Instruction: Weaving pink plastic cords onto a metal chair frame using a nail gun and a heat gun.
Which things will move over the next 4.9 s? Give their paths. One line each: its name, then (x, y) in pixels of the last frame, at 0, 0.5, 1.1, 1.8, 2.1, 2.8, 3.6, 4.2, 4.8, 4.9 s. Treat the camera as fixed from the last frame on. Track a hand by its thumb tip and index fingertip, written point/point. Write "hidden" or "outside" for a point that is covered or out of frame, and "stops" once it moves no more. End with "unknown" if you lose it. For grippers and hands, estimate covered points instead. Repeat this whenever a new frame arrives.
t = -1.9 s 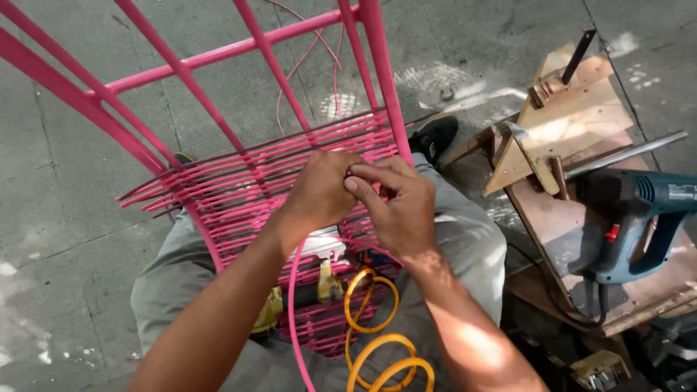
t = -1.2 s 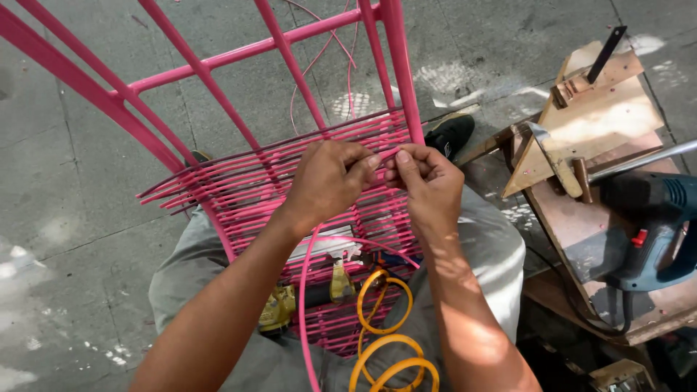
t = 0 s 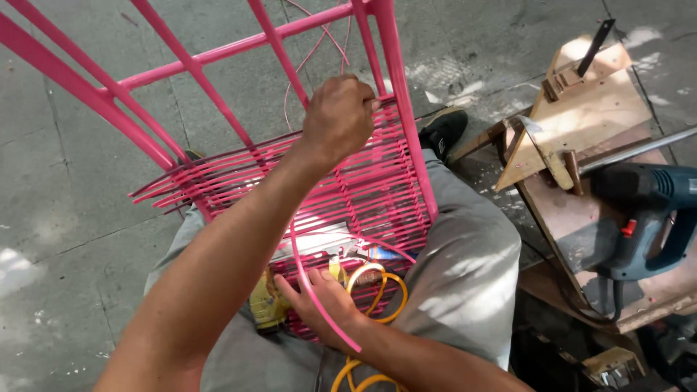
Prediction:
yellow pneumatic nail gun: (290, 298) (303, 324) (484, 353) (427, 153) (422, 149) (429, 147) (397, 140) (373, 142) (387, 142) (387, 141)
pink metal chair frame: (289, 152) (289, 152) (289, 152) (289, 152) (289, 152) (283, 140) (261, 150) stops
pink plastic cord: (293, 226) (306, 219) (313, 213) (312, 215) (313, 214) (305, 216) (309, 232) (310, 236) stops
left hand: (378, 103)/(372, 104) (377, 102)/(371, 106) (383, 104)/(374, 107) (379, 102)/(371, 104) (376, 100)/(370, 108) (377, 97)/(373, 101) (375, 109)/(367, 100) (368, 108)/(366, 97) (366, 94)/(363, 94) (364, 93)/(363, 93)
right hand: (311, 313)/(281, 273) (317, 334)/(293, 295) (521, 380)/(484, 322) (423, 177)/(428, 177) (419, 178)/(428, 174) (418, 178)/(427, 174) (411, 174)/(421, 162) (403, 176)/(405, 139) (408, 174)/(416, 155) (409, 174)/(418, 155)

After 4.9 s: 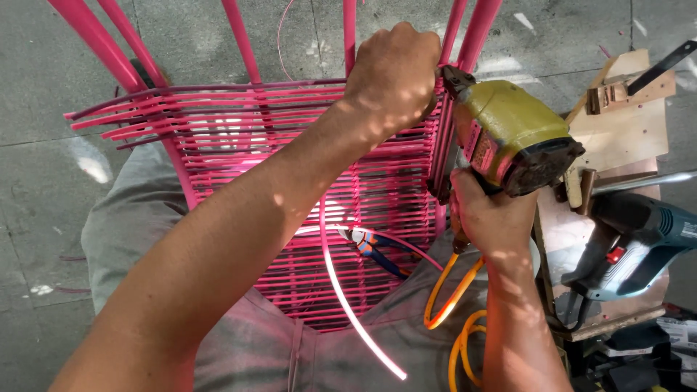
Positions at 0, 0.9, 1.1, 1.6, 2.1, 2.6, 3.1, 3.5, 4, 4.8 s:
yellow pneumatic nail gun: (501, 142) (500, 142) (494, 151) (501, 285) (359, 347) (369, 384) stops
pink metal chair frame: (294, 103) (297, 101) (296, 104) (307, 109) (331, 127) stops
pink plastic cord: (322, 218) (322, 211) (319, 214) (324, 204) (320, 180) (334, 219) (362, 221) stops
pink plastic cord: (340, 226) (340, 226) (340, 226) (340, 226) (340, 226) (352, 233) (461, 223) (278, 112) (252, 246) (412, 140)
short dark purple cord piece: hidden hidden hidden hidden hidden hidden hidden hidden (455, 192) (433, 171)
left hand: (426, 62)/(422, 61) (429, 55)/(426, 56) (425, 64)/(423, 65) (431, 85)/(421, 78) (329, 178)/(341, 141) (310, 329)/(308, 282) (221, 328)/(231, 300) outside (440, 200)/(440, 185) (415, 162)/(425, 141)
right hand: (459, 171)/(474, 152) (458, 170)/(474, 141) (450, 175)/(463, 170) (525, 349)/(549, 265) (369, 369)/(354, 327) (425, 276)/(439, 271) (605, 232)/(587, 226) (648, 214)/(639, 196) (514, 207)/(519, 192) (466, 148)/(476, 131)

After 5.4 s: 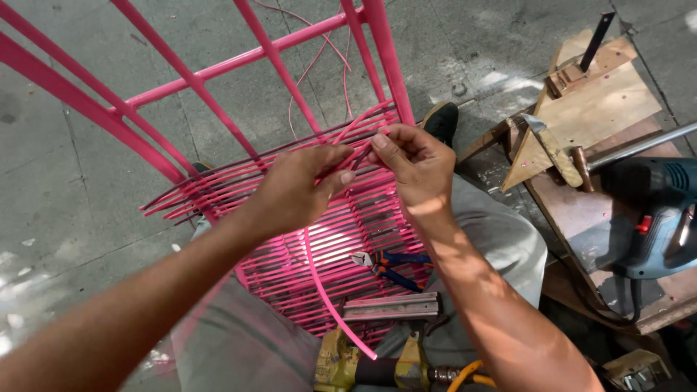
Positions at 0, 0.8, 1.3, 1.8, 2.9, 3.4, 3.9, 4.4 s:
yellow pneumatic nail gun: (368, 366) (368, 366) (368, 366) (368, 366) (387, 349) (475, 240) (442, 132) (433, 131)
pink plastic cord: (359, 156) (307, 238) (309, 232) (276, 242) (293, 236) stops
left hand: (349, 172)/(348, 145) (374, 131)/(371, 136) (380, 108)/(371, 118) (379, 109)/(368, 114) (378, 116)/(371, 103) (374, 119)/(366, 103) (369, 108)/(364, 96) (367, 103)/(362, 98)
right hand: (381, 136)/(382, 130) (394, 119)/(389, 121) (422, 114)/(415, 120) (413, 128)/(407, 136) (375, 352)/(379, 327) (492, 281)/(496, 256) (425, 162)/(436, 161) (420, 163)/(428, 162)

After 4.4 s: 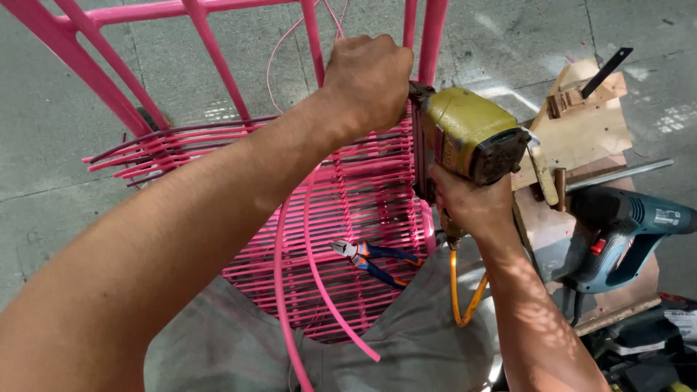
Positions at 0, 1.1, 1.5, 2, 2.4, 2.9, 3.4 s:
yellow pneumatic nail gun: (464, 142) (454, 141) (453, 230) (340, 327) (348, 365) stops
blue Bosch heat gun: (629, 220) (629, 220) (629, 220) (629, 220) (674, 226) (695, 222) outside
pink metal chair frame: (289, 131) (289, 130) (295, 132) (328, 156) stops
pink plastic cord: (280, 226) (281, 231) (274, 226) (278, 244) (337, 216) stops
short dark purple cord piece: hidden hidden hidden hidden (188, 339) (195, 345) (180, 326)
left hand: (391, 91)/(386, 83) (394, 86)/(390, 71) (384, 89)/(385, 77) (314, 166)/(297, 160) (189, 358)/(171, 358) (199, 360)/(194, 355) (192, 333)/(173, 313)
right hand: (432, 168)/(441, 169) (413, 158)/(421, 136) (445, 265)/(457, 178) (342, 338)/(321, 304) (612, 237)/(629, 237) (639, 223)/(683, 234) (634, 222)/outside

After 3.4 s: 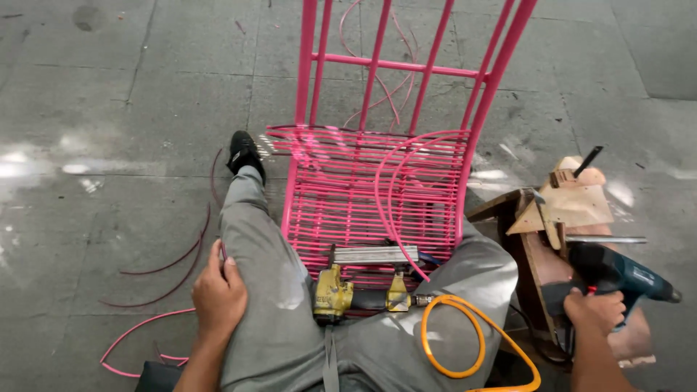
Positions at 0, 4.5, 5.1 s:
blue Bosch heat gun: (621, 275) (467, 283) (539, 233)
short dark purple cord piece: (223, 252) (213, 163) (290, 221)
left hand: (231, 259)/(220, 241) (177, 111)/(223, 91) (328, 225)/(358, 252)
right hand: (571, 287)/(618, 296) (593, 266)/(598, 264) (513, 259)/(521, 281)

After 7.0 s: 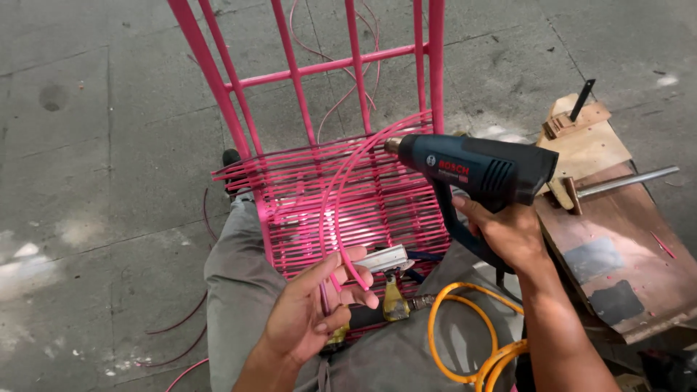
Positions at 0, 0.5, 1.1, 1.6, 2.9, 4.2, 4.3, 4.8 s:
blue Bosch heat gun: (475, 171) (453, 183) (477, 206) (506, 230) (472, 213) (446, 208) (449, 202) (454, 219)
pink plastic cord: (338, 191) (330, 189) (323, 186) (324, 181) (327, 181) (325, 182) (325, 181) (332, 178)
pink plastic cord: (326, 196) (322, 194) (315, 192) (315, 187) (316, 184) (318, 186) (318, 185) (326, 181)
left hand: (327, 255)/(363, 255) (325, 255)/(355, 257) (331, 262)/(352, 270) (328, 263)/(346, 273) (325, 265)/(342, 275) (319, 271)/(336, 281) (320, 268)/(335, 279) (310, 264)/(324, 278)
right hand: (459, 198)/(467, 203) (444, 218)/(457, 221) (469, 241)/(473, 220) (499, 269)/(503, 257) (459, 252)/(464, 255) (439, 237)/(443, 214) (440, 238)/(444, 227) (456, 267)/(436, 248)

